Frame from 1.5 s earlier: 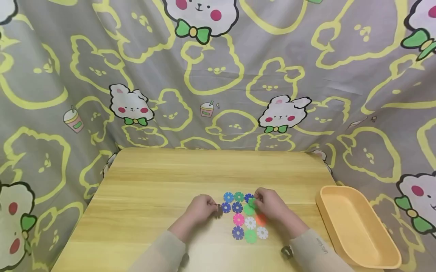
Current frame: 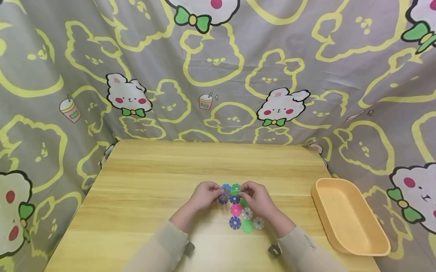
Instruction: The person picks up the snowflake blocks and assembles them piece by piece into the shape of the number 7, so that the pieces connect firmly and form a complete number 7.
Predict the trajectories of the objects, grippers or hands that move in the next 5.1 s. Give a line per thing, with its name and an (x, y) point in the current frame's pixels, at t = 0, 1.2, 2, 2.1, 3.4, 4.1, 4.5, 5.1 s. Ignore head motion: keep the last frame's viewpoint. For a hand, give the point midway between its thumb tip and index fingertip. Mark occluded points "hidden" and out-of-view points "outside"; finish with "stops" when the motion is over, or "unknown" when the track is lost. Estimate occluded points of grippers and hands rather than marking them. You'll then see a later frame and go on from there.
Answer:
royal blue snowflake block: (247, 190) (247, 190) (247, 190) (247, 190) (249, 193) (243, 189) (238, 190) (237, 192)
right hand: (239, 195) (237, 200) (237, 194) (245, 193) (249, 196) (244, 189) (240, 190) (238, 190)

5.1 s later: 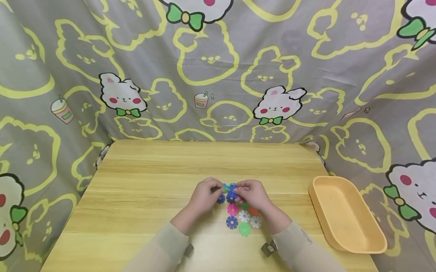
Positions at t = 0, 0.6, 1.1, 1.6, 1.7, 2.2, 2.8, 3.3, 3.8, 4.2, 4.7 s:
green snowflake block: (244, 205) (244, 205) (244, 205) (244, 205) (244, 205) (244, 205) (244, 201) (238, 187) stops
right hand: (235, 190) (235, 188) (235, 189) (234, 189) (234, 188) (243, 195) (245, 202) (242, 187) (241, 189) (240, 191) (240, 192)

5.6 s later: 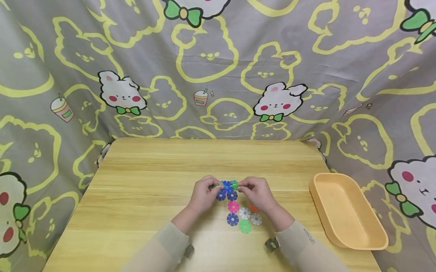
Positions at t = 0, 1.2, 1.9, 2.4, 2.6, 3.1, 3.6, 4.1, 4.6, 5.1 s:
green snowflake block: (234, 186) (228, 184) (224, 185) (225, 185) (226, 184) stops
teal snowflake block: (234, 185) (234, 185) (239, 187) (245, 189) (247, 190) (247, 192) (240, 189) (237, 185) stops
right hand: (238, 189) (239, 187) (240, 192) (245, 193) (247, 194) (248, 195) (239, 186) (238, 183) stops

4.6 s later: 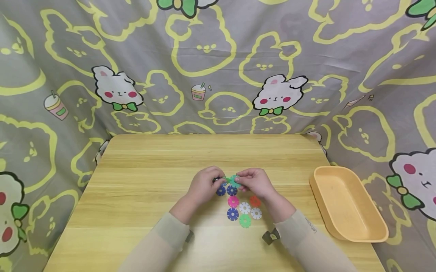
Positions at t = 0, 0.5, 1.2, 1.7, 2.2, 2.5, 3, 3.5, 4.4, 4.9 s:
brown snowflake block: hidden hidden hidden hidden (205, 194) (203, 204) (202, 209) (210, 216) (210, 215) (214, 213)
green snowflake block: hidden hidden hidden hidden (213, 189) (211, 194) (208, 203) (214, 206) stops
royal blue snowflake block: hidden hidden hidden hidden (219, 186) (218, 195) (214, 197) (216, 197) stops
green snowflake block: (228, 180) (228, 180) (228, 181) (229, 181) (227, 184) (226, 187) (219, 188) stops
teal snowflake block: (234, 181) (233, 180) (233, 182) (233, 182) (234, 182) (232, 186) (224, 181) stops
navy snowflake block: (232, 190) (232, 190) (232, 190) (232, 190) (232, 190) (232, 190) (232, 190) (229, 189) (233, 182) (231, 179)
right hand: (237, 179) (236, 178) (236, 180) (236, 180) (236, 178) (233, 181) (232, 187) (233, 191) (234, 184) (233, 181)

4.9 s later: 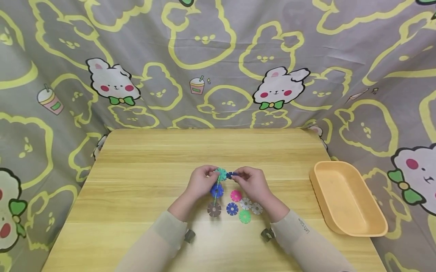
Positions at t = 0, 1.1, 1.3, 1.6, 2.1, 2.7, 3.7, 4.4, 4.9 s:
brown snowflake block: (214, 209) (217, 213) (217, 211) (216, 211) (214, 207) (217, 207) (217, 212) (217, 214) (200, 203)
green snowflake block: (215, 200) (217, 203) (218, 202) (216, 201) (214, 198) (215, 198) (216, 203) (215, 205) (199, 194)
royal blue snowflake block: (217, 191) (219, 194) (218, 193) (217, 192) (214, 188) (215, 189) (216, 194) (218, 197) (200, 185)
navy snowflake block: (230, 175) (229, 176) (228, 175) (226, 174) (222, 172) (220, 172) (225, 175) (224, 175) (205, 165)
light blue snowflake block: (224, 177) (224, 177) (224, 177) (224, 177) (222, 177) (230, 184) (233, 175) (230, 177) (212, 165)
left hand: (219, 173) (222, 171) (226, 171) (225, 175) (218, 171) (218, 171) (225, 175) (225, 178) (206, 167)
right hand: (233, 177) (230, 179) (229, 178) (228, 176) (222, 176) (230, 183) (235, 174) (232, 175) (217, 186)

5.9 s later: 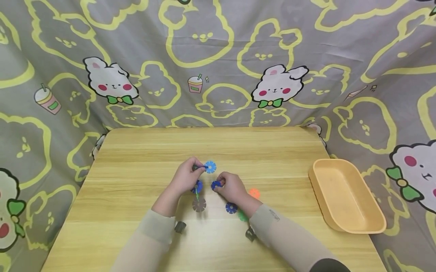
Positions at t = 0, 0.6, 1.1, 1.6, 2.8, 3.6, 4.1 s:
brown snowflake block: (199, 205) (203, 208) (206, 209) (209, 209) (205, 213) (196, 212) (197, 212)
green snowflake block: (197, 196) (202, 198) (205, 200) (208, 200) (206, 202) (196, 202) (196, 203)
royal blue snowflake block: (198, 187) (203, 190) (205, 190) (209, 191) hidden hidden hidden
navy snowflake block: (203, 167) (210, 170) (212, 171) (216, 171) hidden hidden hidden
light blue snowflake block: (211, 167) (217, 171) (221, 172) (223, 172) (225, 175) hidden hidden
navy snowflake block: (216, 185) (231, 172) (230, 172) (232, 172) (231, 175) (221, 175) (223, 176)
left hand: (204, 169) (213, 173) (216, 173) (219, 173) (228, 176) (220, 176) (222, 178)
right hand: (216, 187) (234, 172) (232, 173) (234, 174) (230, 177) (236, 198) (239, 189)

